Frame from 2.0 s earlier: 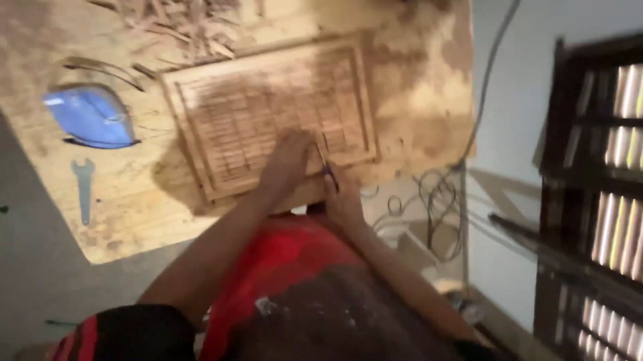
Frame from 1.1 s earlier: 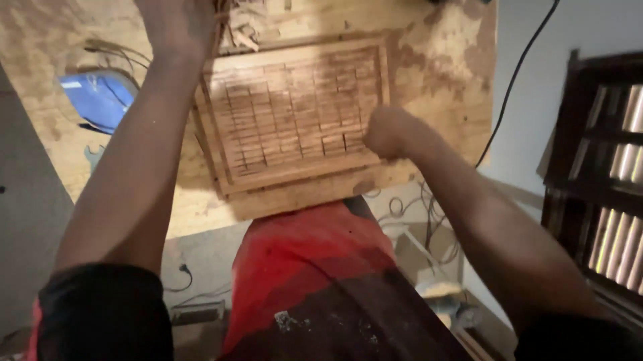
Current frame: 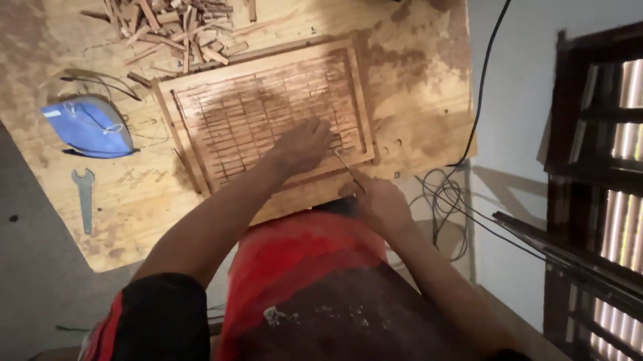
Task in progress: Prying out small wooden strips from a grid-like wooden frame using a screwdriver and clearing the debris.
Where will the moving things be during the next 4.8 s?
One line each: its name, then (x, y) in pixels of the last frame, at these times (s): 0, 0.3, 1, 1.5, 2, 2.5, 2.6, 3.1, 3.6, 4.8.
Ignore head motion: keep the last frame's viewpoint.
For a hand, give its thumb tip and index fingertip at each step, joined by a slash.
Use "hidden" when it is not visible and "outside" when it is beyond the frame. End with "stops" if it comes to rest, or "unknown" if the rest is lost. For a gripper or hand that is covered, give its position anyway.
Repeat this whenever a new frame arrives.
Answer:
blue-handled screwdriver: (349, 170) (348, 170) (347, 169) (347, 169) (342, 167) (341, 172) (337, 168) (339, 169) (350, 161) (335, 173)
left hand: (327, 146)/(324, 138) (318, 148)/(322, 131) (331, 157)/(341, 142) (340, 146)/(338, 133) (338, 148)/(338, 137) (316, 143)/(314, 134) (314, 142)/(310, 136) (319, 131)/(316, 128) (336, 154)/(324, 150) (308, 159)/(317, 137)
right hand: (349, 183)/(346, 169) (356, 156)/(357, 160) (345, 180)/(345, 164) (348, 182)/(346, 174) (343, 196)/(343, 172) (338, 185)/(337, 168) (337, 185)/(335, 164) (339, 173)/(338, 154) (343, 169)/(355, 158) (328, 187)/(332, 174)

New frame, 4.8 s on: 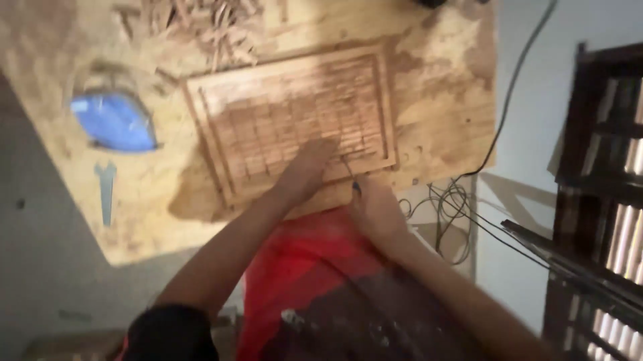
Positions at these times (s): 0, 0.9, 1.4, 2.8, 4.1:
blue-handled screwdriver: (355, 183) (365, 183) (378, 159) (373, 161) hidden
left hand: (327, 168)/(337, 146) (240, 109)/(220, 99) (343, 172)/(339, 143) (345, 162)/(336, 157) (321, 171)/(324, 158)
right hand: (347, 197)/(351, 183) (370, 200)/(361, 183) (379, 168)/(374, 160) (379, 168)/(377, 164) (305, 191)/(319, 200)

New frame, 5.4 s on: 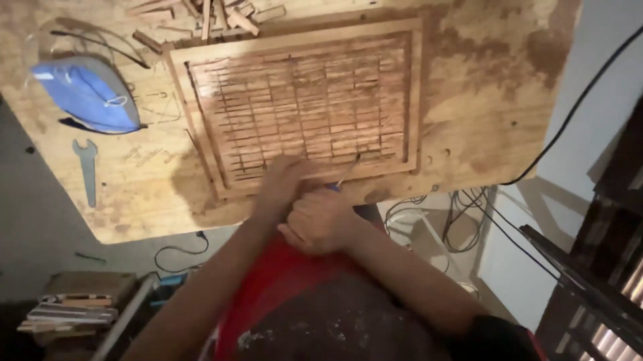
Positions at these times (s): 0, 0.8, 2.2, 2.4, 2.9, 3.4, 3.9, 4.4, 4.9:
blue-handled screwdriver: (338, 186) (392, 213) (361, 209) (351, 193) (346, 192) (353, 201) (351, 198) (345, 190) (339, 194)
left hand: (314, 167)/(309, 159) (349, 179)/(353, 164) (338, 185)/(343, 170) (372, 229)/(391, 219) (364, 232)/(363, 229) (377, 241)/(372, 236) (375, 241)/(375, 233) (356, 228)/(358, 226) (343, 246)/(335, 230)
right hand: (278, 225)/(297, 225) (341, 254)/(356, 248) (372, 214)/(364, 198) (375, 212)/(367, 210) (444, 284)/(433, 285) (419, 259)/(400, 250) (403, 230)/(388, 231) (397, 234)/(386, 230) (382, 236)/(377, 223)

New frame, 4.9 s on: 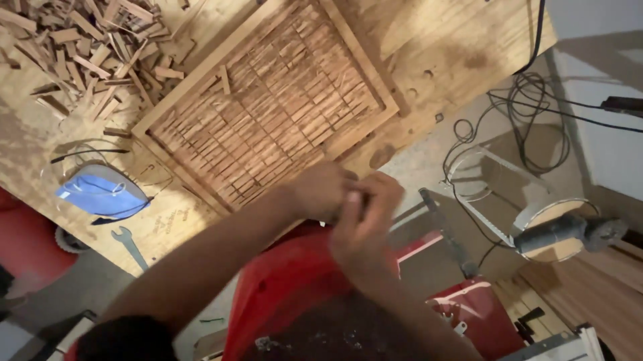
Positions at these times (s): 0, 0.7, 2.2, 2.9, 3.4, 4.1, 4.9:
blue-handled screwdriver: (332, 168) (339, 166) (319, 183) (402, 189) (349, 118) (337, 107) (297, 59)
small wooden strip: (225, 80) (225, 80) (225, 80) (225, 80) (225, 80) (193, 77) hidden
left hand: (360, 217)/(345, 206) (367, 200)/(362, 202) (346, 163)/(337, 163) (332, 154)/(321, 124) (248, 99)/(241, 96) (199, 89)/(194, 84) (196, 120)/(185, 113)
right hand: (356, 189)/(354, 178) (384, 197)/(372, 185) (342, 187)/(354, 183) (380, 189)/(385, 184) (338, 120)/(343, 111) (332, 117)/(343, 107) (303, 57)/(310, 55)

